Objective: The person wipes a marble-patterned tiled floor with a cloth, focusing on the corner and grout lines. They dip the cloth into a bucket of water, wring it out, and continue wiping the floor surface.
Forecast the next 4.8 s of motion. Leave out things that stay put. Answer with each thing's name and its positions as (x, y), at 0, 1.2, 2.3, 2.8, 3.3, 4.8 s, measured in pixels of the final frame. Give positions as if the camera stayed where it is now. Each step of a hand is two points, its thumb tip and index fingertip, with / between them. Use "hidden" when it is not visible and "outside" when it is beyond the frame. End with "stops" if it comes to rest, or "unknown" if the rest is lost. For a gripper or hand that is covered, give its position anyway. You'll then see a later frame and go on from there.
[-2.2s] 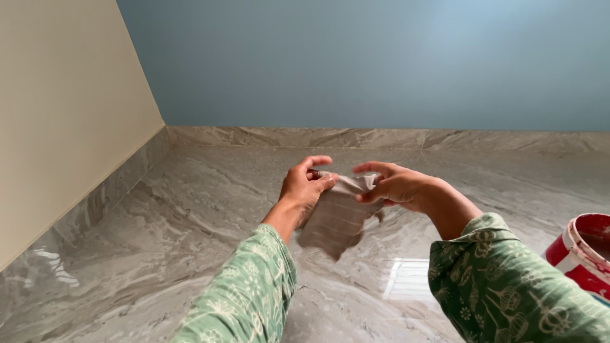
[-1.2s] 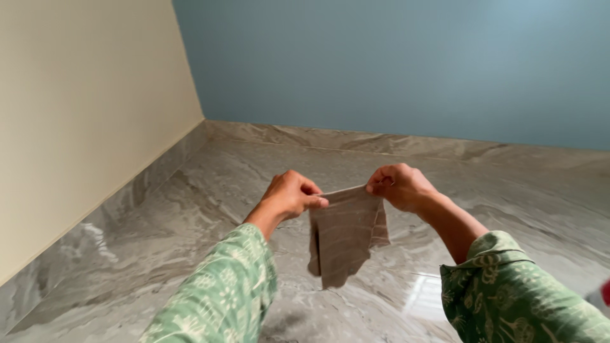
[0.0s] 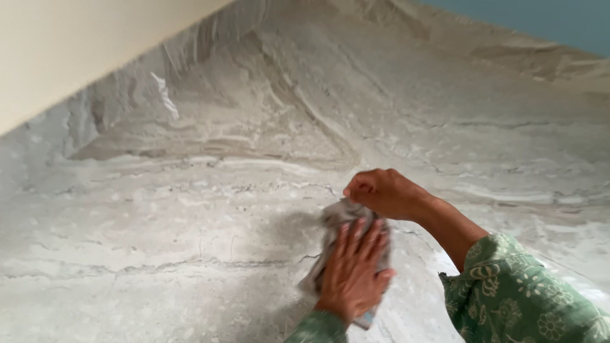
gray-brown cleaning cloth: (347, 255) (282, 166) (187, 158) (215, 201) (158, 152) (212, 211)
left hand: (395, 273)/(385, 233) (306, 190)/(311, 174) (219, 171)/(206, 145) (264, 212)/(248, 179) (192, 165)/(179, 139) (244, 228)/(239, 196)
right hand: (347, 193)/(352, 200) (309, 177)/(325, 161) (313, 180)/(319, 174) (300, 179)/(310, 171) (283, 223)/(311, 164) (278, 198)/(296, 185)

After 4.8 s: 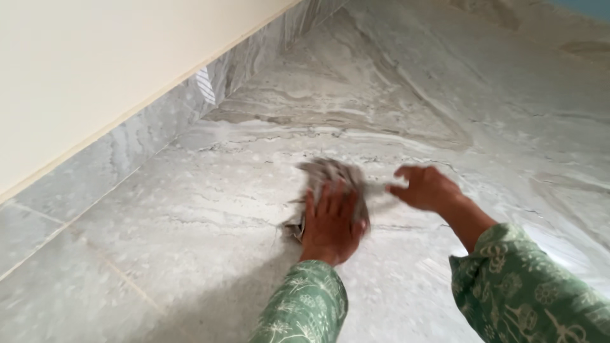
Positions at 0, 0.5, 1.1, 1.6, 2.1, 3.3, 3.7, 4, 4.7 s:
gray-brown cleaning cloth: (330, 195) (240, 189) (288, 162) (296, 202) (415, 273) (499, 281) (482, 270) (544, 331) (500, 294)
left hand: (362, 216)/(353, 184) (269, 200)/(246, 169) (310, 183)/(296, 151) (343, 208)/(311, 183) (397, 316)/(408, 261) (471, 334)/(479, 293) (523, 295)/(490, 244) outside/(533, 309) (542, 324)/(531, 280)
right hand: (388, 189)/(400, 176) (396, 240)/(381, 196) (411, 248)/(392, 192) (417, 219)/(418, 186) (499, 246)/(497, 228) (592, 310)/(584, 281) outside/(561, 283) (598, 328)/(562, 289) outside/(565, 276)

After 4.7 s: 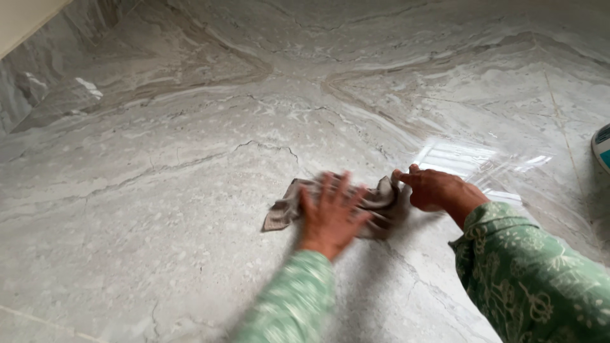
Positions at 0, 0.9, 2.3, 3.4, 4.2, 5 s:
gray-brown cleaning cloth: (338, 207) (328, 207) (436, 150) (479, 132) (460, 174) (557, 217)
left hand: (367, 217)/(359, 186) (353, 195)/(352, 170) (347, 187)/(336, 160) (400, 163)/(393, 139) (426, 169)/(419, 143) (438, 148)/(428, 123)
right hand: (425, 195)/(397, 173) (364, 188)/(370, 165) (418, 157)/(418, 136) (464, 137)/(461, 121) (434, 178)/(434, 153) (538, 192)/(591, 184)

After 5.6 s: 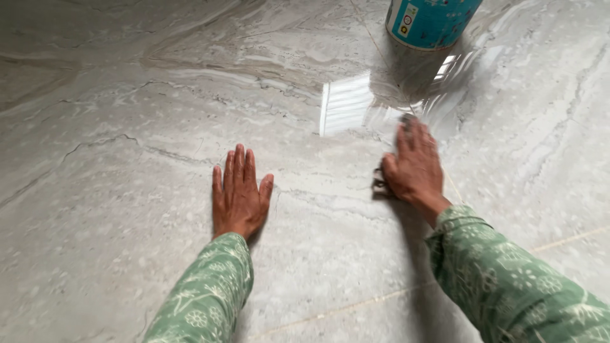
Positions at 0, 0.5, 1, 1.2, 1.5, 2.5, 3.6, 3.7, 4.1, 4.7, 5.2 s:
gray-brown cleaning cloth: (400, 162) (343, 217) (430, 223) (363, 239) (270, 254) (263, 241) (312, 222) (340, 217) (232, 257) (267, 238) (111, 324)
left hand: (269, 177)/(248, 149) (274, 222)/(252, 190) (277, 233)/(255, 200) (267, 238)/(248, 205) (207, 273)/(185, 242) (178, 263)/(178, 258) (167, 259)/(180, 225) (152, 262)/(164, 231) (126, 257)/(133, 228) (91, 289)/(107, 256) (8, 317)/(17, 284)
right hand: (387, 153)/(405, 122) (326, 228)/(332, 189) (415, 215)/(454, 193) (339, 233)/(366, 197) (256, 277)/(252, 235) (262, 249)/(235, 219) (298, 234)/(296, 195) (319, 222)/(329, 183) (193, 263)/(209, 219) (242, 239)/(253, 189) outside/(31, 300)

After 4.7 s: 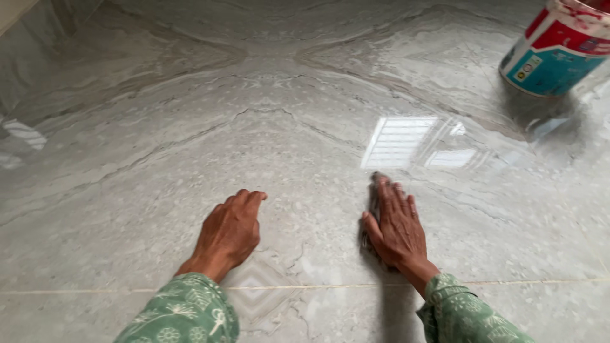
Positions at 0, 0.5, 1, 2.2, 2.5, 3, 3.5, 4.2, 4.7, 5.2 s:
gray-brown cleaning cloth: (383, 217) (248, 251) (353, 209) (467, 215) (386, 251) (479, 186) (410, 234) (475, 235) (352, 224) (368, 188)
left hand: (249, 215)/(261, 196) (199, 215)/(204, 195) (183, 222)/(193, 200) (303, 219)/(321, 206) (343, 202)/(365, 188) (315, 206)/(339, 185) (368, 208)/(390, 191) (355, 218)/(383, 211) (353, 219)/(335, 186) (364, 209)/(362, 177)
right hand: (362, 213)/(378, 176) (195, 252)/(199, 213) (337, 217)/(336, 184) (452, 214)/(472, 190) (343, 243)/(348, 211) (461, 184)/(470, 160) (368, 233)/(373, 201) (449, 227)/(474, 202) (362, 197)/(352, 184) (352, 189)/(355, 171)

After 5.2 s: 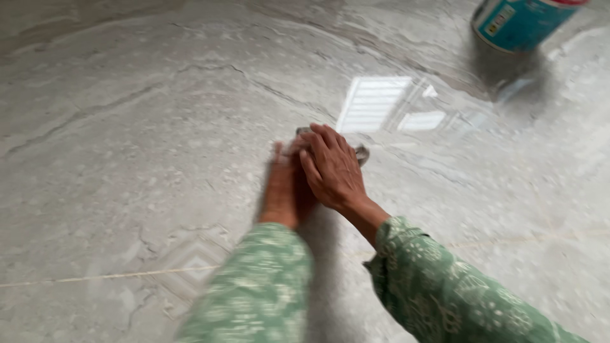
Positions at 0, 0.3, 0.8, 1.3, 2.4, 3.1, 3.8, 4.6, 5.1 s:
gray-brown cleaning cloth: (324, 152) (208, 173) (238, 203) (173, 179) (211, 242) (209, 294) (73, 312) outside outside
left hand: (322, 174)/(318, 141) (203, 185)/(178, 157) (287, 221)/(271, 182) (214, 177)/(188, 153) (242, 248)/(209, 210) (224, 297)/(212, 266) (105, 301)/(71, 282) outside outside
right hand: (306, 155)/(309, 136) (311, 175)/(305, 146) (310, 178)/(302, 145) (310, 186)/(301, 151) (296, 186)/(298, 176) (264, 192)/(264, 165) (121, 254)/(124, 239) (55, 267)/(39, 251) outside

